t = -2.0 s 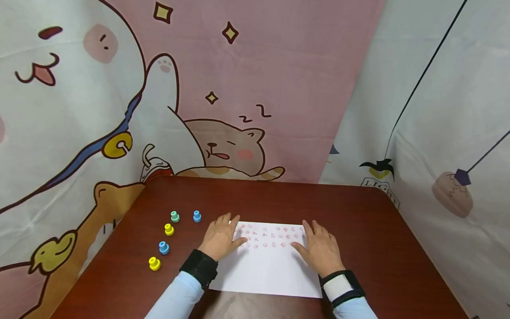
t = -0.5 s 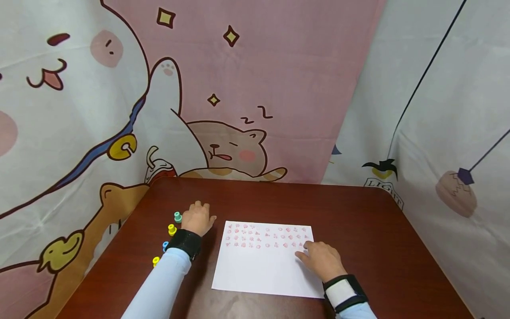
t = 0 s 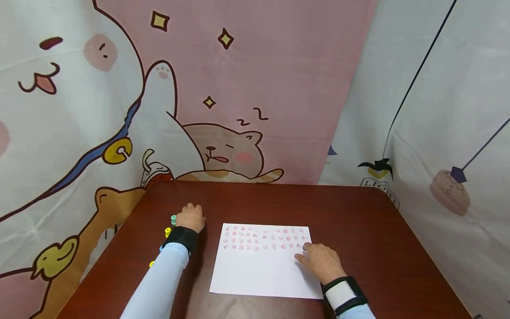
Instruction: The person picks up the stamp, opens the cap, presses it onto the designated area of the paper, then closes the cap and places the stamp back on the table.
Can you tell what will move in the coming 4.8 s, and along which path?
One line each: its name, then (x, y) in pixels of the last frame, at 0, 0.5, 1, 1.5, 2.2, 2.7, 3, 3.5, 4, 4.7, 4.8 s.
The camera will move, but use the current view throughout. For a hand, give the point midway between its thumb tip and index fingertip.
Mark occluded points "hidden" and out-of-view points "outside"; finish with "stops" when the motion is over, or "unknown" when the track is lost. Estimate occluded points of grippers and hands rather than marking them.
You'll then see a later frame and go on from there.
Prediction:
blue stamp: hidden hidden hidden (213, 221) (229, 221) (244, 229) (256, 233) (268, 240) (271, 240) (260, 232) (256, 231)
blue stamp cap: hidden hidden hidden hidden hidden (248, 230) (260, 234) (274, 241) (277, 241) (282, 237) (283, 238)
left hand: (202, 217) (200, 221) (202, 221) (213, 222) (231, 226) (248, 231) (260, 235) (274, 242) (277, 243) (264, 235) (261, 234)
right hand: (304, 257) (304, 256) (302, 256) (300, 256) (295, 256) (286, 252) (281, 246) (276, 240) (276, 240) (283, 234) (284, 234)

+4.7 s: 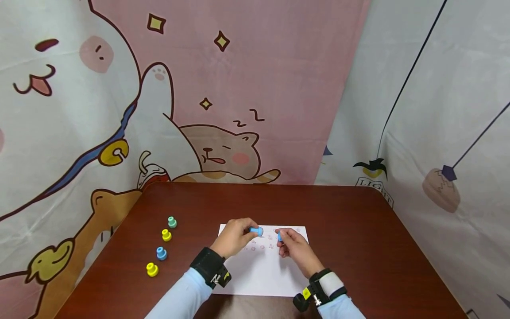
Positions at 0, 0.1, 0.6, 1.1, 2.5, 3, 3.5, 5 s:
blue stamp: (257, 231) (254, 231) (241, 233) (227, 240) hidden hidden hidden hidden
left hand: (261, 234) (258, 234) (246, 235) (229, 243) (225, 250) (226, 251) (225, 252) (224, 247)

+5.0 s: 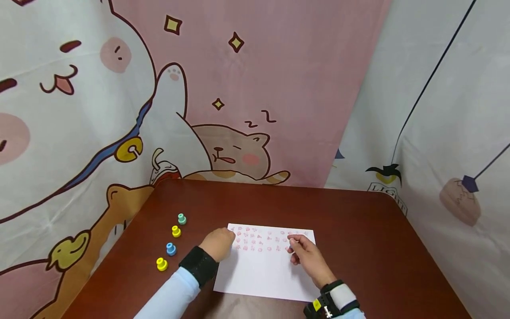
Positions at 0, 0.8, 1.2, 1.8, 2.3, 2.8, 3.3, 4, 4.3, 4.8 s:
blue stamp: hidden (261, 231) (270, 233) (274, 237) (276, 237) (263, 226) (253, 218) (245, 211) (244, 212) (248, 216)
blue stamp cap: hidden hidden (287, 236) (281, 239) (282, 238) (268, 228) (256, 220) (247, 215) hidden hidden
left hand: (232, 246) (266, 234) (276, 236) (281, 241) (283, 241) (269, 229) (259, 219) (249, 214) (247, 213) (250, 218)
right hand: (292, 241) (294, 239) (289, 239) (282, 240) (283, 239) (284, 238) (287, 251) (291, 261) stops

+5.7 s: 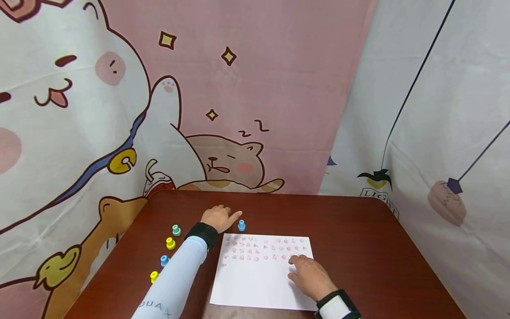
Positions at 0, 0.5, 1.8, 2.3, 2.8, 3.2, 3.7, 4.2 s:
left hand: (237, 214) (211, 216) unknown

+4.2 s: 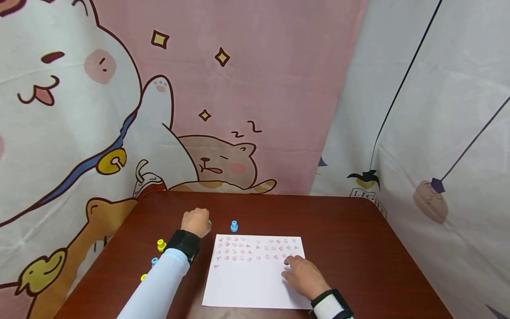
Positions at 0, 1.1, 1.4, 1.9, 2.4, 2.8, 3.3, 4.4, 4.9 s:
mint green stamp: hidden (229, 235) (239, 241) (253, 244) (263, 252) (265, 253) (266, 251) (246, 243) (233, 247)
mint green stamp cap: hidden (235, 236) (245, 242) (258, 245) (268, 252) (270, 253) (272, 253) hidden hidden
left hand: (210, 225) (233, 239) (244, 243) (257, 248) (269, 255) (272, 257) (272, 256) (250, 247) (237, 249)
right hand: (287, 273) (283, 264) (280, 261) (276, 253) (270, 251) (271, 251) (272, 251) (279, 250) (279, 251)

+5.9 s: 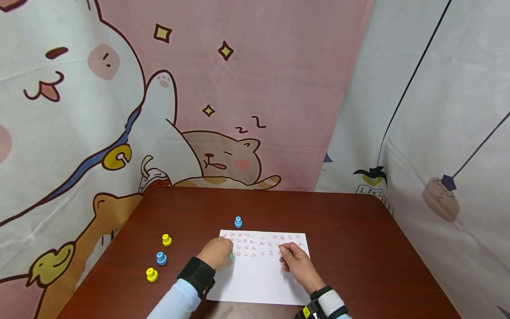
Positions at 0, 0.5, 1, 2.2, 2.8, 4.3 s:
mint green stamp: (232, 257) hidden hidden hidden (232, 248) (264, 245)
left hand: (232, 258) (233, 254) (234, 255) (234, 256) (235, 250) (269, 248)

